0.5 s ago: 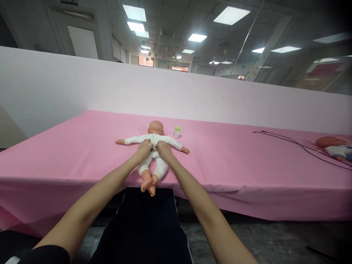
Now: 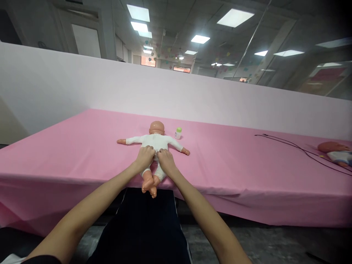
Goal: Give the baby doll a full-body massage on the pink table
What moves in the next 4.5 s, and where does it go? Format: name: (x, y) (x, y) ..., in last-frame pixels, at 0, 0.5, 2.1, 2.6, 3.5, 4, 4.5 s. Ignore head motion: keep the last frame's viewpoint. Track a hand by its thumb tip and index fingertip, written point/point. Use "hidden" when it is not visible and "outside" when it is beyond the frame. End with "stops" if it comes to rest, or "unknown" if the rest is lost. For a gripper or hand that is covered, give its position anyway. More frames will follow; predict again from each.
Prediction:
left hand: (156, 153)/(153, 158) (152, 136)/(152, 139) unknown
right hand: (153, 155)/(154, 156) (160, 136)/(159, 138) (159, 148)/(156, 151) (161, 157)/(158, 161) (161, 140)/(159, 142) (160, 142)/(157, 142) (160, 145)/(157, 148)

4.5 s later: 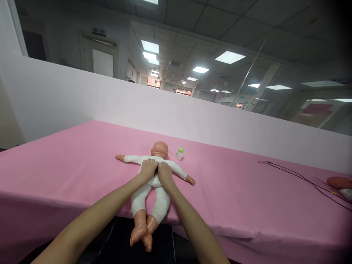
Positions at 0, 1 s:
left hand: (155, 165)/(157, 170) (150, 182)/(150, 188)
right hand: (161, 166)/(157, 168) (161, 182)/(158, 185)

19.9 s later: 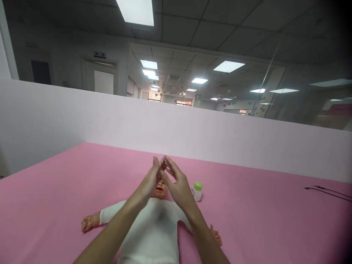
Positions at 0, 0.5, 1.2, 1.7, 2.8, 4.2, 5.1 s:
left hand: (155, 156)/(168, 158) (153, 172)/(156, 174) (154, 174)/(154, 172) (153, 173)/(154, 173) (155, 195)/(155, 171) (143, 188)/(143, 181) (111, 201)/(112, 194)
right hand: (160, 171)/(163, 156) (164, 176)/(159, 176) (163, 179)/(161, 175) (164, 179)/(161, 175) (163, 193)/(165, 174) (168, 186)/(165, 181) (199, 221)/(209, 226)

